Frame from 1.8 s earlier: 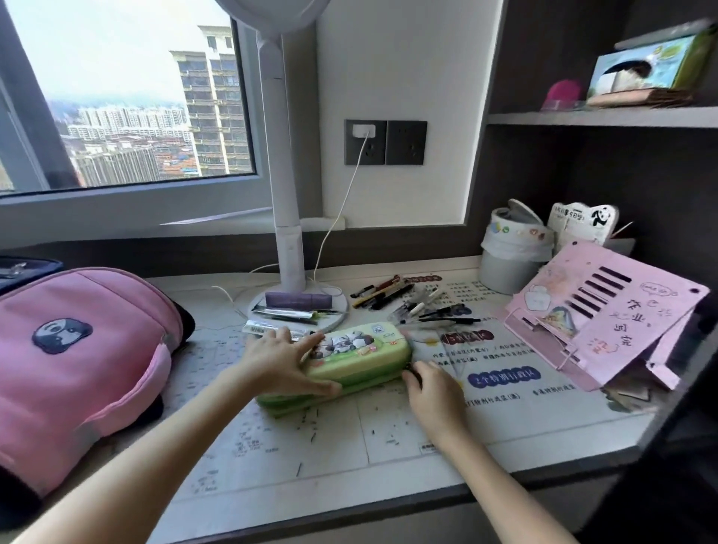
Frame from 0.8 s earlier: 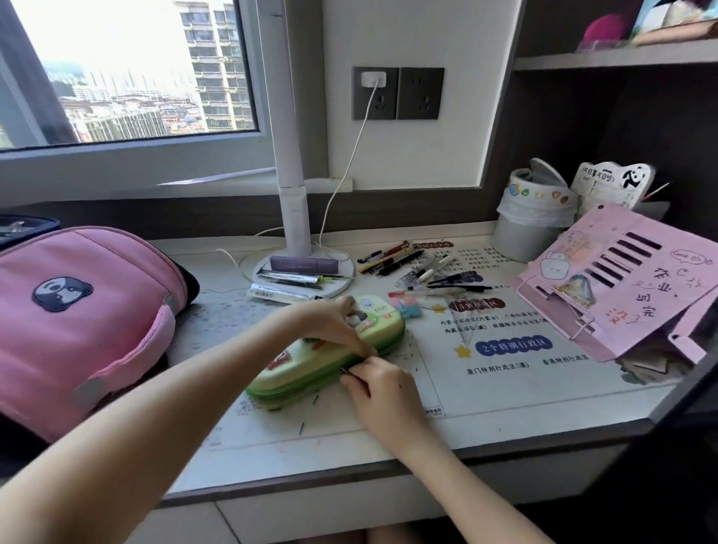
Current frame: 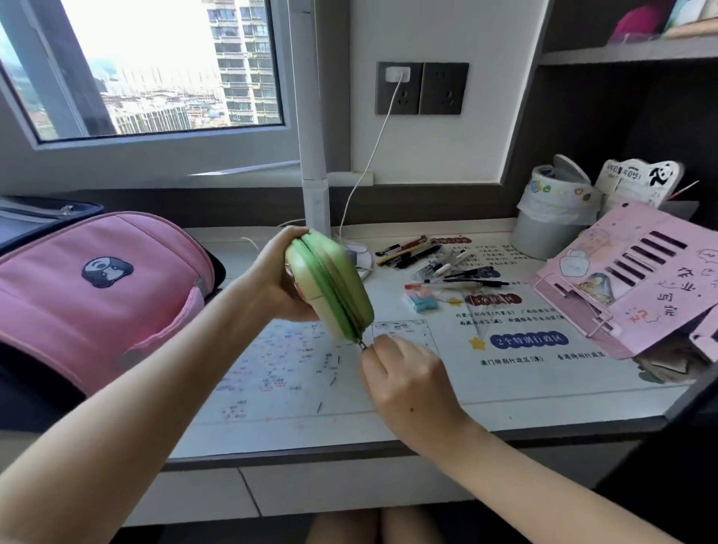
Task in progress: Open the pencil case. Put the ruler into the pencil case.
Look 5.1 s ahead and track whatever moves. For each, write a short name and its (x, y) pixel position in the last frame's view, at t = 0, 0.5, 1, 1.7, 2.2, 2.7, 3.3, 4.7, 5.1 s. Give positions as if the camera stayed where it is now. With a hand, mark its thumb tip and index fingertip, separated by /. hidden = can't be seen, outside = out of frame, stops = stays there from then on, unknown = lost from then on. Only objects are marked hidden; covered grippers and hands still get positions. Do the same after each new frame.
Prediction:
green pencil case: (330, 285) (331, 316) (354, 356) (348, 333) (346, 342) (350, 334) stops
clear triangle ruler: (482, 319) (482, 319) (482, 319) (482, 319) (494, 317) (468, 280) (375, 355) (349, 368) (349, 368)
left hand: (320, 232)/(338, 261) (369, 329)/(382, 246) (375, 380)/(405, 315) (302, 285)/(304, 261) (291, 290)/(290, 273) (331, 381)/(339, 360) (318, 349)/(316, 344) (317, 294)/(315, 296) (317, 294)/(315, 296)
right hand: (390, 346)/(376, 362) (420, 325)/(424, 305) (399, 372)/(403, 314) (457, 301)/(493, 302) (481, 314)/(504, 297) (473, 293)/(465, 304) (387, 352)/(374, 352) (454, 292)/(473, 298) (463, 301)/(473, 298)

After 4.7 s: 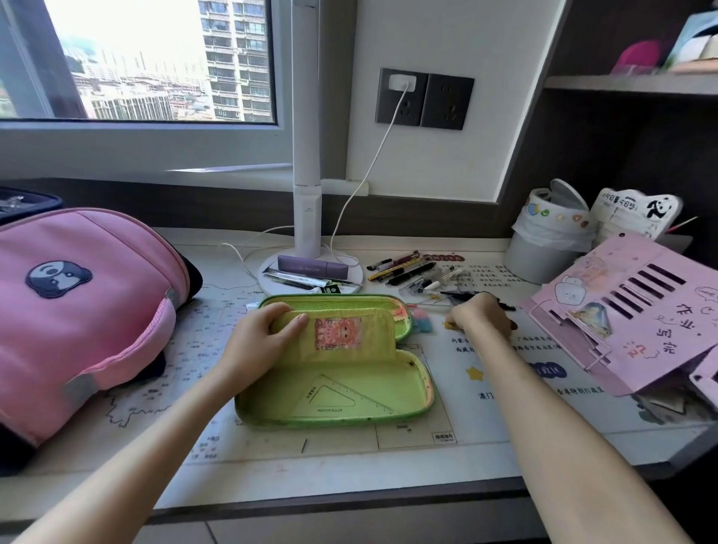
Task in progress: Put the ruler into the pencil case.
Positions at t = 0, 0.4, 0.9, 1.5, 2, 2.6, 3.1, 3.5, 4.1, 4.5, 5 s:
clear ruler with protractor: hidden (451, 296) (489, 315) (446, 328) (332, 374) (322, 393) (328, 391) stops
clear stencil ruler: hidden hidden hidden hidden hidden hidden (443, 306) (443, 305) (511, 268) (335, 361) (343, 390)
left hand: (307, 314)/(304, 316) (307, 314)/(304, 315) (308, 314)/(305, 318) (304, 311)/(301, 316) (297, 309)/(296, 320) (297, 312)/(296, 320) (299, 309)/(293, 315) (311, 298)/(308, 295) (334, 309)/(336, 304) (265, 308)/(276, 315) (299, 397)/(302, 393)
right hand: (449, 315)/(467, 321) (460, 325)/(470, 323) (510, 336)/(505, 333) (489, 329)/(485, 317) (397, 365)/(396, 355) (374, 387)/(377, 380) (442, 297)/(461, 308) (453, 309)/(455, 307) (536, 291)/(532, 283) (398, 357)/(392, 357) (389, 324)/(386, 326)

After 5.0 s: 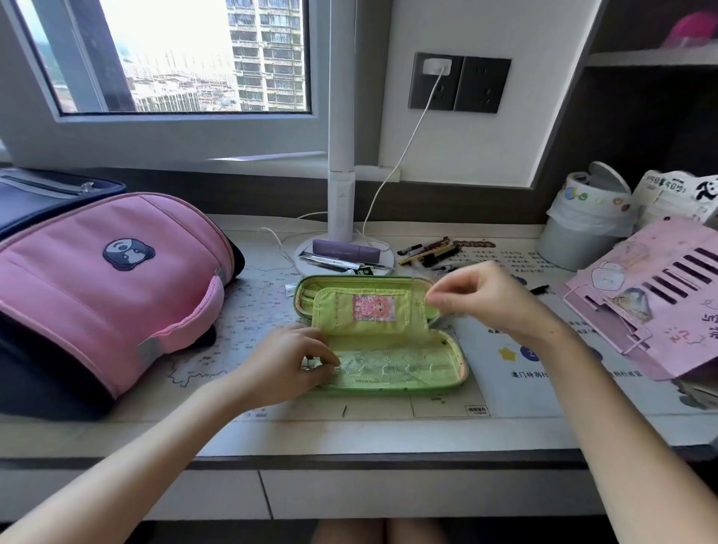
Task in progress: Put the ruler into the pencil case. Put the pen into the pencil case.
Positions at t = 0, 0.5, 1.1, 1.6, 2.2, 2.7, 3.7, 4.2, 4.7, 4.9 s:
green pencil case: (379, 337) (373, 336) (368, 341) (364, 348) (371, 335) stops
clear stencil ruler: (379, 363) (354, 362) (365, 366) (365, 366) hidden hidden hidden hidden hidden hidden
translucent red pen: (461, 293) (461, 293) (461, 293) (458, 281) (434, 266) (357, 323) (368, 338) (351, 337) stops
black-capped gel pen: (479, 278) (479, 278) (479, 278) (479, 278) (479, 278) (479, 278) (479, 278) (470, 278) (399, 272) (363, 308)
left hand: (339, 367)/(340, 365) (316, 296)/(324, 296) (363, 274)/(369, 273) (374, 267)/(376, 272) (364, 308)/(366, 321) (308, 317)/(322, 317) (357, 344)/(350, 339) (329, 274)/(331, 278) (385, 279)/(398, 278) (354, 305)/(368, 308)
right hand: (426, 300)/(423, 302) (362, 339)/(356, 344) (470, 281)/(472, 272) (457, 291)/(468, 298) (430, 273)/(422, 270) (405, 311)/(403, 315) (402, 329)/(400, 331) (492, 277)/(480, 275) (373, 295)/(365, 292) (369, 318)/(361, 313)

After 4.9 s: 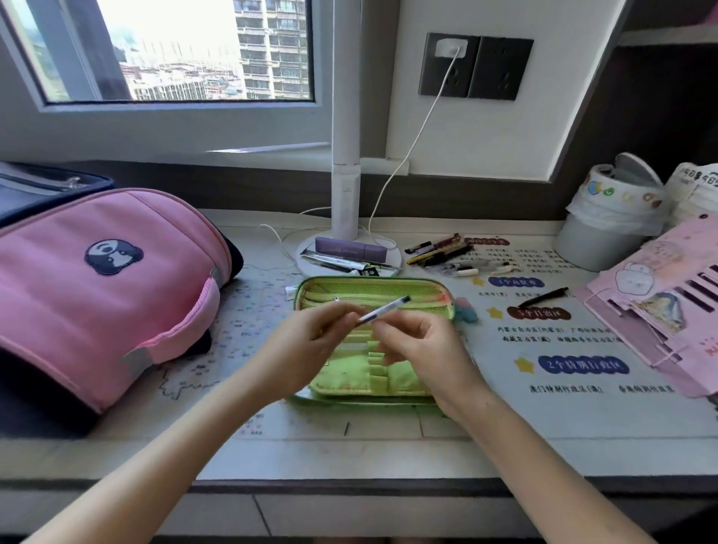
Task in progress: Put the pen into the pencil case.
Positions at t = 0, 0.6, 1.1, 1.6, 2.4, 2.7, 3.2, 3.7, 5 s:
black-capped gel pen: (368, 317) (324, 346) (362, 354) stops
yellow pencil: (435, 250) (435, 250) (435, 250) (405, 266) (346, 296) (294, 359) (358, 360) stops
blue grooved pencil: hidden hidden hidden hidden (433, 251) (433, 251) (433, 251) (428, 248) (310, 363)
left hand: (358, 315)/(373, 318) (321, 353)/(316, 350) (368, 359)/(362, 348) (321, 274)/(326, 276) (337, 310)/(341, 312) (307, 370)/(312, 366) (377, 359)/(372, 358) (354, 254)/(353, 258) (308, 372)/(313, 364)
right hand: (374, 328)/(365, 322) (407, 340)/(399, 345) (419, 319)/(410, 323) (414, 246)/(410, 245) (382, 342)/(371, 326) (414, 346)/(414, 327) (413, 346)/(410, 326) (414, 244)/(416, 240) (423, 344)/(421, 328)

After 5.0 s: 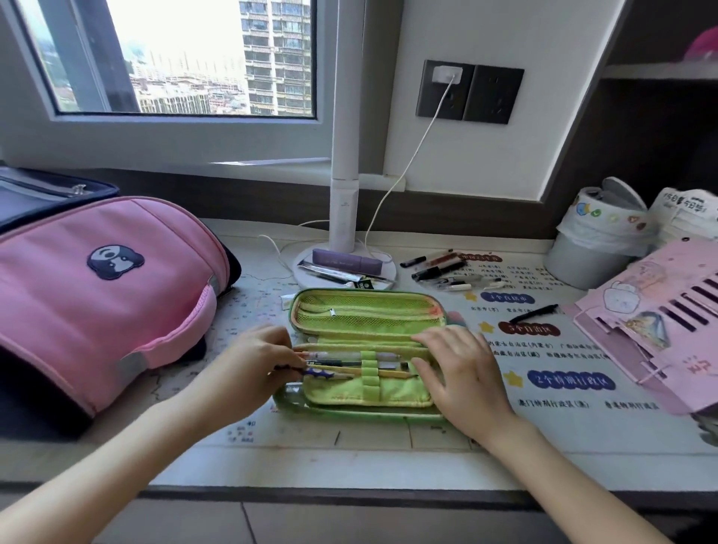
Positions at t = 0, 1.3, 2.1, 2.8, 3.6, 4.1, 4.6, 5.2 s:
blue grooved pencil: (303, 371) (349, 381) (345, 375) stops
black mechanical pencil: (534, 314) (534, 314) (538, 318) (374, 358) (351, 390) (350, 381) stops
left hand: (301, 380)/(306, 373) (364, 376)/(363, 365) (359, 347)/(357, 305) (349, 353)/(372, 351) (348, 388)/(339, 390) (321, 286)/(319, 293) (312, 303)/(319, 297) (299, 317)/(316, 310)
right hand: (415, 355)/(413, 339) (428, 354)/(420, 350) (539, 322)/(523, 302) (384, 346)/(389, 333) (413, 366)/(408, 364) (399, 275)/(396, 275) (322, 312)/(348, 313) (343, 307)/(344, 310)

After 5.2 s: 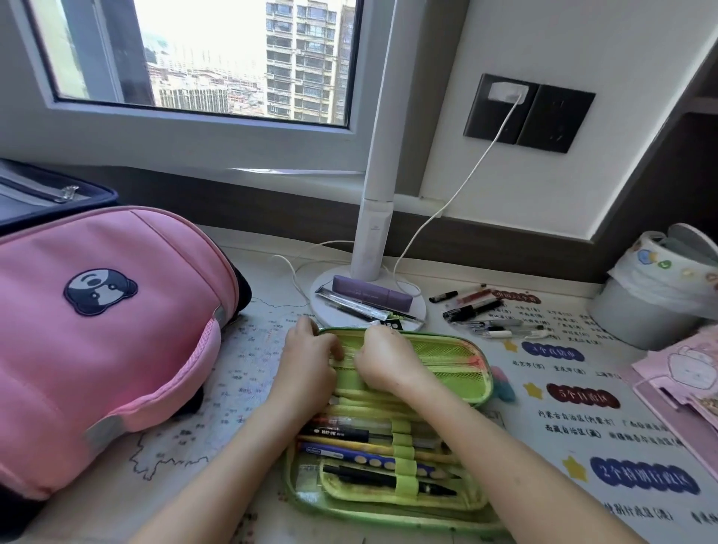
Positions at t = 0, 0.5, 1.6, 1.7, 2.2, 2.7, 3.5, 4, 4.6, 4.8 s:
green pencil case: (395, 426) (410, 437) (414, 442) (416, 443) (418, 449) (421, 461) (425, 469) (423, 467) (422, 460) (420, 456)
purple rectangular box: (371, 293) (370, 293) (403, 412) stops
white and black refill pack: (359, 328) (359, 328) hidden hidden (345, 344) (369, 354) (441, 388) (400, 383) (398, 390) (398, 390)
left hand: (315, 360)/(336, 352) (335, 368)/(356, 367) (356, 364)/(350, 369) (355, 364)/(349, 369) (347, 365)/(343, 380) (338, 364)/(340, 367) (358, 396)/(346, 397) (368, 359)/(368, 371) stops
right hand: (369, 353)/(372, 361) (404, 294)/(408, 282) (441, 359)/(416, 374) (426, 325)/(414, 325) (364, 346)/(369, 340) (367, 350)/(378, 353) (457, 390)/(448, 386) (457, 406)/(451, 405) (415, 306)/(411, 302) (380, 316)/(392, 298)

